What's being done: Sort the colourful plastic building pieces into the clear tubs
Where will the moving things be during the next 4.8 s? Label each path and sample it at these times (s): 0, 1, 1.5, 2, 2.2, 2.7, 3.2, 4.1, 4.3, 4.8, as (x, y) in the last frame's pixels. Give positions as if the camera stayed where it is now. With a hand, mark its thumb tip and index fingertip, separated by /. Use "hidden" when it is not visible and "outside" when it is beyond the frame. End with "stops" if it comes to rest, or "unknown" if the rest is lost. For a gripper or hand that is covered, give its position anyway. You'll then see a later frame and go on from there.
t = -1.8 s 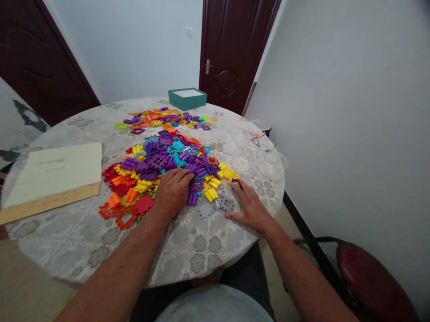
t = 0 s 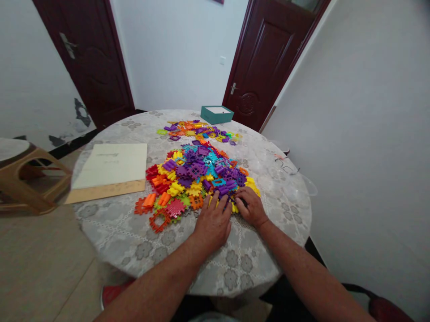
pile of colourful building pieces: (195, 177) (206, 180) (210, 179) (217, 177) (217, 176) (211, 174) (204, 173) stops
yellow square piece: hidden (215, 208) (211, 205) (226, 206) (227, 197) (230, 186) (230, 188) (228, 219) stops
left hand: (231, 222)/(232, 205) (217, 218)/(215, 193) (201, 225)/(188, 201) (221, 216)/(218, 193) (228, 204)/(230, 186) (224, 188)/(234, 174) (221, 186)/(233, 175) (230, 184)/(231, 180) (228, 181)/(228, 175) (228, 178)/(227, 176)
right hand: (237, 200)/(234, 200) (238, 198)/(235, 198) (240, 211)/(239, 193) (232, 212)/(231, 196) (235, 206)/(232, 196) (242, 193)/(237, 185) (243, 182)/(241, 172) (251, 177)/(249, 171) stops

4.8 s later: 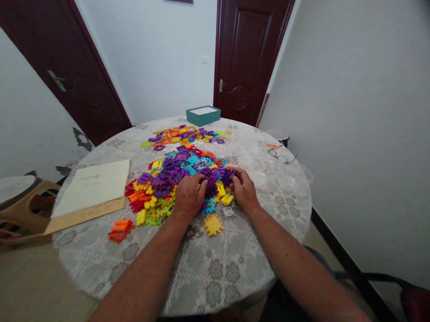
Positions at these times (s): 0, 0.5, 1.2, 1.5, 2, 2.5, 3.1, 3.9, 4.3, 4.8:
purple square piece: hidden hidden (216, 180) (218, 182) (218, 179) (224, 176) (231, 142) (224, 153) stops
left hand: (206, 182)/(206, 179) (203, 179)/(201, 171) (211, 184)/(209, 174) (212, 185)/(215, 175) (212, 186)/(213, 173) (207, 182)/(209, 175) (163, 171)/(152, 160) (173, 176)/(166, 169) stops
right hand: (233, 178)/(232, 169) (232, 178)/(231, 175) (222, 183)/(222, 181) (222, 183)/(222, 180) (223, 182)/(223, 182) (229, 177)/(228, 176) (234, 143)/(234, 142) (228, 147)/(225, 146) (232, 181)/(229, 180) (223, 189)/(221, 188)

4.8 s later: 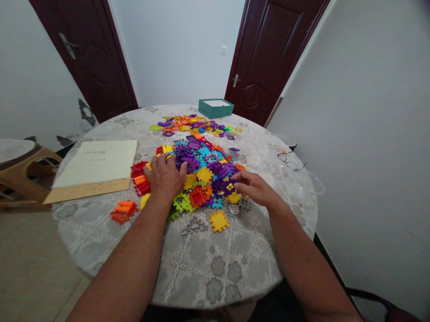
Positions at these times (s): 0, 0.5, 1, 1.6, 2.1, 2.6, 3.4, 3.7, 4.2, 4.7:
purple square piece: hidden hidden hidden (225, 197) (220, 173) (220, 172) (223, 175) (235, 148) (232, 140) (229, 146)
left hand: (185, 164)/(176, 156) (213, 182)/(215, 173) (209, 175)/(208, 174) (207, 169)/(204, 166) (216, 174)/(214, 171) (213, 171)/(212, 169) (219, 182)/(224, 174) (205, 170)/(207, 165) (201, 170)/(205, 169) (204, 171)/(206, 171)
right hand: (234, 185)/(232, 184) (227, 191)/(229, 189) (228, 182)/(226, 175) (228, 196)/(226, 195) (225, 181)/(231, 180) (226, 179)/(229, 178) (226, 181)/(225, 177) (238, 152)/(238, 148) (235, 143)/(233, 140) (239, 150)/(235, 149)

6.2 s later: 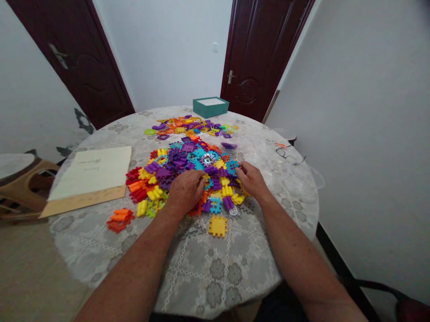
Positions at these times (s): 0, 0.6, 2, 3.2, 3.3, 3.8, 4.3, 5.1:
purple square piece: hidden hidden hidden hidden hidden hidden (203, 166) (219, 179)
light blue square piece: (232, 167) (231, 176) (227, 177) (232, 169) (231, 170) (230, 173) (224, 182) (223, 185)
left hand: (203, 180)/(205, 176) (207, 182)/(210, 172) (204, 173)/(207, 168) (204, 175)/(205, 164) (203, 175)/(204, 163) (200, 173)/(201, 163) (201, 173)/(200, 160) (212, 182)/(218, 170)
right hand: (237, 170)/(235, 172) (240, 176)/(230, 172) (233, 175)/(227, 171) (236, 170)/(233, 163) (236, 171)/(232, 163) (235, 172)/(230, 167) (229, 180)/(223, 177) (224, 177)/(220, 175)

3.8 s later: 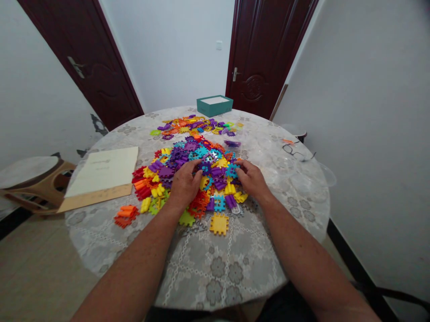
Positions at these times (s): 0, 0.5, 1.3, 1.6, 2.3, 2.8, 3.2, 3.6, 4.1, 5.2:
purple square piece: hidden (205, 164) (220, 176) (231, 157) (232, 142) stops
light blue square piece: (232, 171) (226, 180) (225, 183) (224, 184) (224, 184) (223, 184) (228, 177) (227, 178) (223, 172) (234, 173)
left hand: (201, 171)/(203, 161) (202, 171)/(201, 158) (213, 180)/(218, 168) (199, 169)/(203, 160) (194, 172)/(196, 165) (197, 172)/(198, 167) (212, 189)/(212, 180) (212, 187)/(211, 179) (211, 172)/(209, 159) (221, 209)/(225, 198)
right hand: (237, 170)/(233, 165) (230, 177)/(225, 175) (225, 175)/(222, 172) (234, 156)/(232, 155) (239, 142)/(236, 141) (225, 187)/(221, 176) (229, 180)/(226, 178) (228, 181)/(224, 179) (224, 174)/(221, 170) (236, 176)/(237, 174)

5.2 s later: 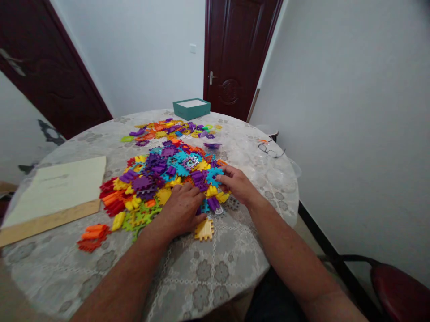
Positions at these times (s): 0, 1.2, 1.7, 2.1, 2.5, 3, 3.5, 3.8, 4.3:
light blue square piece: (215, 176) (214, 177) (209, 182) (228, 153) (230, 123) (224, 137) stops
light blue square piece: (204, 206) (199, 182) (205, 184) (226, 154) (228, 124) (226, 136) stops
grey square piece: (234, 205) (234, 205) (234, 205) (234, 205) (234, 205) (234, 205) (234, 205) (237, 202) (242, 189)
left hand: (205, 213)/(208, 201) (201, 190)/(201, 172) (209, 195)/(201, 167) (225, 211)/(228, 201) (147, 171)/(143, 162) (150, 175)/(145, 168) (159, 176)/(156, 167) (167, 178)/(166, 170) (165, 175)/(163, 171)
right hand: (217, 178)/(217, 176) (215, 178)/(214, 177) (212, 183)/(211, 181) (231, 153)/(230, 152) (232, 123)/(231, 119) (229, 127)/(228, 124) (231, 190)/(226, 187) (236, 212)/(233, 201) (245, 195)/(240, 196)

